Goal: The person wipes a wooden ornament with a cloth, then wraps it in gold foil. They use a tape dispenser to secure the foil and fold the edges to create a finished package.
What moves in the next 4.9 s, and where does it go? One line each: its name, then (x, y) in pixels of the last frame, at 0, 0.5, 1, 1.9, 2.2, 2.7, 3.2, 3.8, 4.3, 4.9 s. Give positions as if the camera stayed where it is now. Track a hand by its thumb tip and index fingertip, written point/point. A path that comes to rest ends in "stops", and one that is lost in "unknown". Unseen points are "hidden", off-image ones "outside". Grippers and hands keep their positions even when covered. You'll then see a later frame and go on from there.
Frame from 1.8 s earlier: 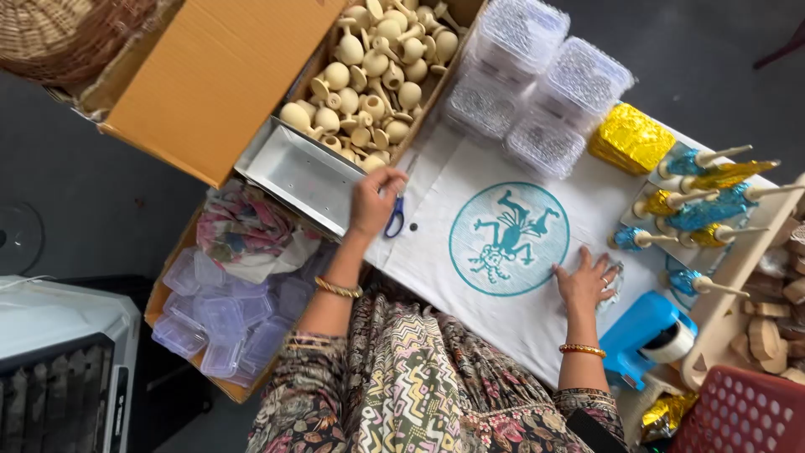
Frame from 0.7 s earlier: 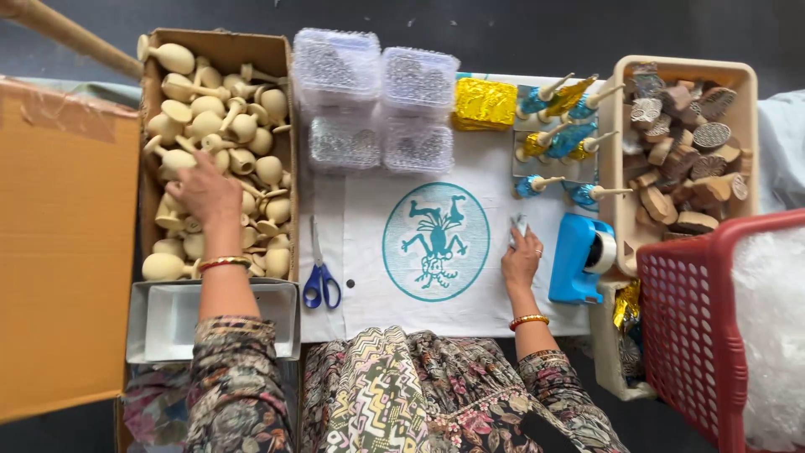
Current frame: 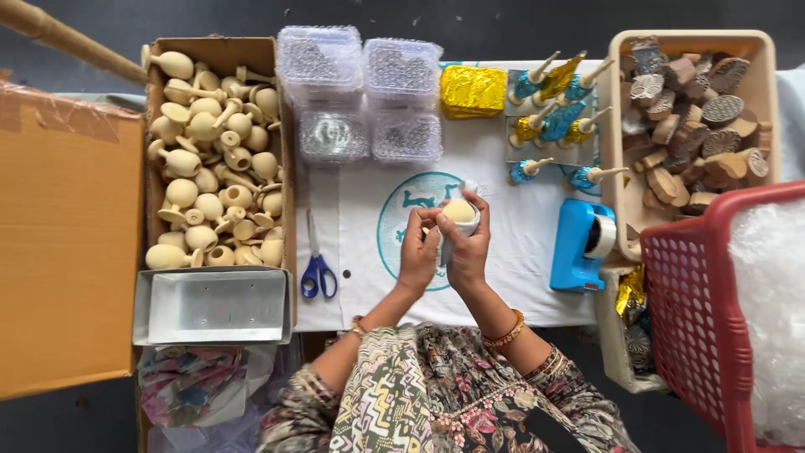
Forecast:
egg-shaped wooden ornament body: (458, 211) (475, 248) (482, 271) (492, 274) (499, 271) (500, 272) (499, 269) (471, 302) (464, 280) (450, 281)
small pale grey cloth: (463, 226) (477, 262) (485, 276) (488, 300) (496, 293) (493, 291) (506, 260) (491, 316) (488, 286) (466, 275)
left hand: (439, 225)/(435, 212) (442, 237)/(454, 234) (458, 247)/(469, 256) (468, 270)/(472, 273) (469, 270)/(471, 261) (477, 275)/(471, 258) (492, 285)/(482, 260) (490, 325)/(493, 291) (478, 279)/(466, 267) (467, 278)/(458, 277)
right hand: (444, 215)/(464, 191) (464, 254)/(481, 228) (479, 279)/(488, 256) (480, 282)/(493, 262) (485, 281)/(498, 257) (492, 275)/(506, 256) (498, 287)/(512, 233) (464, 328)/(451, 284) (469, 285)/(466, 273) (453, 298)/(452, 288)

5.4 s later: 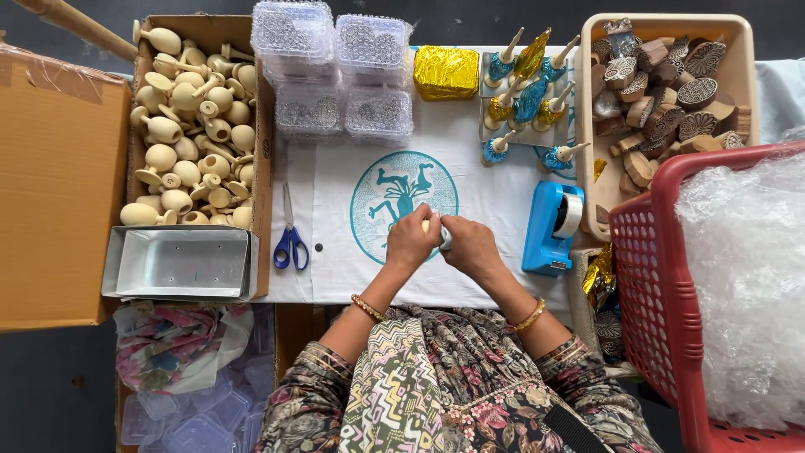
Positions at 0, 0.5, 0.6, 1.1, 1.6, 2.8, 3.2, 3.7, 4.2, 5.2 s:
egg-shaped wooden ornament body: (429, 228) (430, 234) (442, 250) (432, 243) (427, 234) (410, 220) (411, 221) (429, 211) (431, 219) (439, 218)
small pale grey cloth: (445, 238) (449, 242) (459, 247) (452, 247) (462, 239) (435, 239) (436, 253) (453, 230) (450, 228) (459, 226)
left hand: (439, 216)/(430, 220) (439, 223)/(429, 232) (451, 246)/(443, 234) (450, 239)/(436, 238) (439, 219)/(431, 226) (385, 196)/(389, 197) (399, 197)/(388, 194) (401, 209)/(402, 208) (413, 211)/(424, 223) (424, 206)/(435, 221)
right hand: (439, 247)/(439, 229) (446, 246)/(446, 228) (445, 261)/(445, 235) (437, 262)/(436, 251) (439, 253)/(441, 229) (432, 234)/(434, 222) (426, 246)/(423, 235) (423, 240)/(442, 213) (420, 235)/(443, 208) (429, 228)/(449, 212)

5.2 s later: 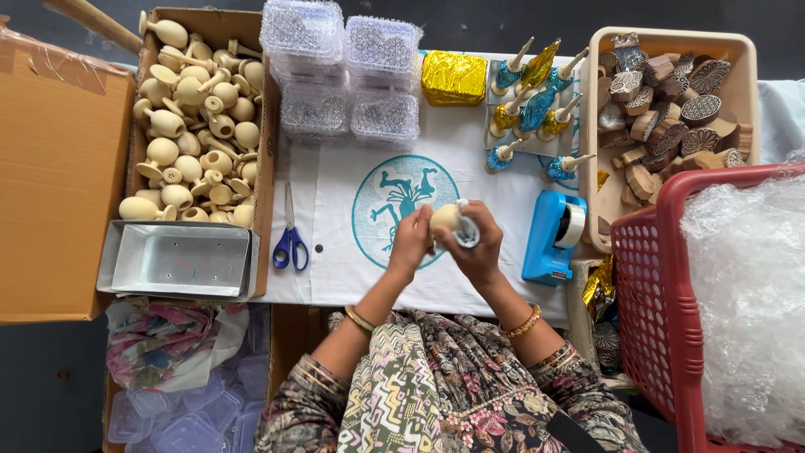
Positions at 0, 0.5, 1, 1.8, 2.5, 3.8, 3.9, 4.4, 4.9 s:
egg-shaped wooden ornament body: (445, 220) (456, 220) (447, 221) (438, 219) (438, 227) (399, 224) (392, 220) (388, 225) (391, 219)
small pale grey cloth: (465, 229) (476, 217) (461, 228) (461, 216) (462, 222) (449, 221) (435, 223) stops
left hand: (429, 207)/(440, 223) (437, 208)/(439, 209) (436, 209)/(443, 208) (444, 222)/(440, 205) (455, 226)/(436, 215) (392, 204)/(397, 209) (385, 202)/(393, 208) (376, 211)/(385, 213) (381, 207)/(388, 208)
right hand: (435, 230)/(457, 215) (482, 204)/(472, 191) (477, 204)/(461, 196) (463, 212)/(448, 194) (461, 222)/(450, 212) (451, 210)/(445, 205) (449, 215)/(458, 202) (439, 254)/(432, 228) (415, 278)/(408, 240)

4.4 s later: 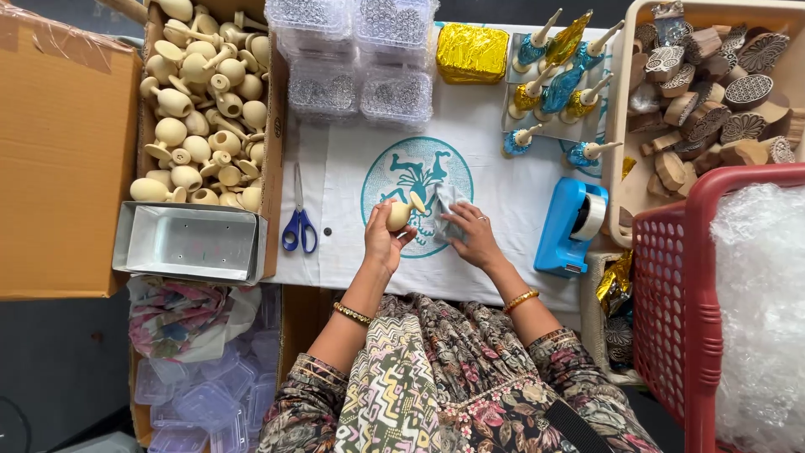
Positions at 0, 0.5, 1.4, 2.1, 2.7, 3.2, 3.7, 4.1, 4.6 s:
egg-shaped wooden ornament body: (398, 215) (402, 209) (428, 169) (432, 162) stops
small pale grey cloth: (448, 214) (452, 217) (434, 215) (434, 215) (437, 192) (394, 196) (411, 201) (401, 206) (409, 203)
slender wooden ornament stem: hidden hidden hidden hidden (257, 111) (399, 200) (406, 209) (407, 222) (419, 227)
left hand: (386, 201)/(395, 202) (391, 197)/(399, 197) (266, 164)/(272, 141) (247, 142)/(247, 133) (246, 109)/(243, 109) (401, 202)/(402, 198) (406, 215)/(406, 204) (414, 219)/(415, 230) (424, 231)/(420, 251)
right hand: (451, 244)/(444, 217) (426, 268)/(419, 230) (425, 179)/(433, 155) (438, 229)/(462, 196) (462, 211)/(455, 197) (400, 206)/(405, 181) (411, 207)/(407, 207) (402, 211)/(427, 214) (409, 207)/(434, 213)

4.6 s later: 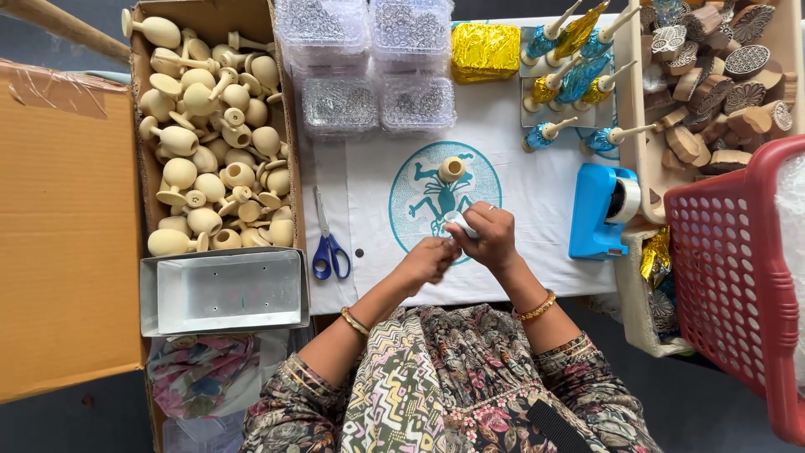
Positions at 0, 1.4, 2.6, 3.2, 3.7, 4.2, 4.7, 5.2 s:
small pale grey cloth: (458, 224) (477, 212) (460, 226) (475, 226) stops
slender wooden ornament stem: (452, 238) (457, 237) (443, 243) (449, 211) (446, 156) (446, 149) (457, 155) (471, 156)
left hand: (453, 240)/(452, 260) (449, 229)/(455, 247) (446, 227)/(439, 223) (429, 198)/(434, 197) (422, 213)/(426, 210) (426, 217)/(431, 216) (450, 191)/(443, 156) (465, 187)/(452, 158)
right hand: (444, 222)/(469, 224) (461, 204)/(470, 214) (458, 221)/(455, 217) (445, 213)/(445, 206) (452, 161)/(455, 158) (450, 162)/(452, 159) (454, 168)/(458, 161) (467, 166)/(471, 160)

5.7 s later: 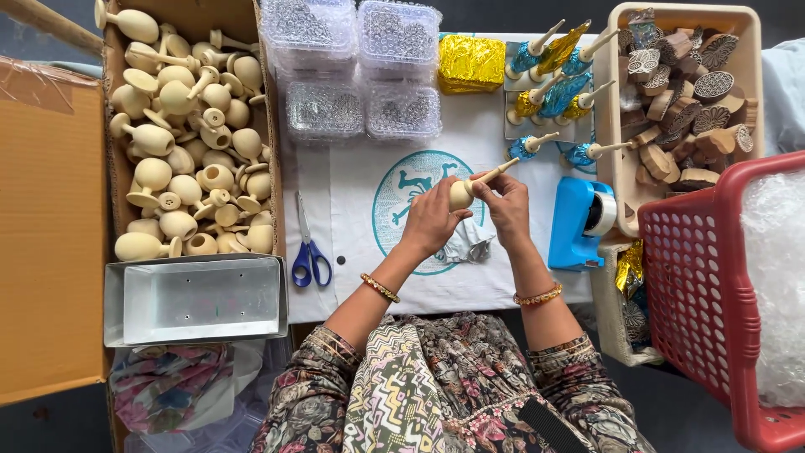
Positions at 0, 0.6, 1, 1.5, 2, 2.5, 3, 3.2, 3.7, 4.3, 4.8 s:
egg-shaped wooden ornament body: (459, 195) (455, 191) (461, 194) (464, 186) (479, 182) (536, 192) stops
slender wooden ornament stem: (493, 174) (488, 183) (497, 184) (492, 180) (497, 177) (554, 190) stops
gold foil sheet with silver back: (630, 264) (630, 264) (630, 264) (630, 264) (630, 264) (650, 264) (637, 280) (607, 275) (559, 277) (452, 236) (412, 226)
left hand: (473, 212)/(455, 179) (465, 209)/(455, 178) (473, 213)/(462, 180) (462, 206)/(462, 167) (438, 221)/(433, 184) (443, 238)/(443, 209) (492, 262)/(498, 250) (567, 307)/(589, 268) (519, 268)/(532, 245) (425, 237)/(420, 228) (389, 230)/(379, 225)
right hand: (471, 186)/(471, 179) (460, 192)/(468, 176) (456, 200)/(468, 177) (452, 197)/(468, 166) (449, 199)/(468, 168) (629, 278)/(653, 272) (665, 304)/(672, 304) (624, 303)/(624, 295) (556, 264)/(563, 246) (574, 264)/(584, 246) (499, 265)/(500, 242)

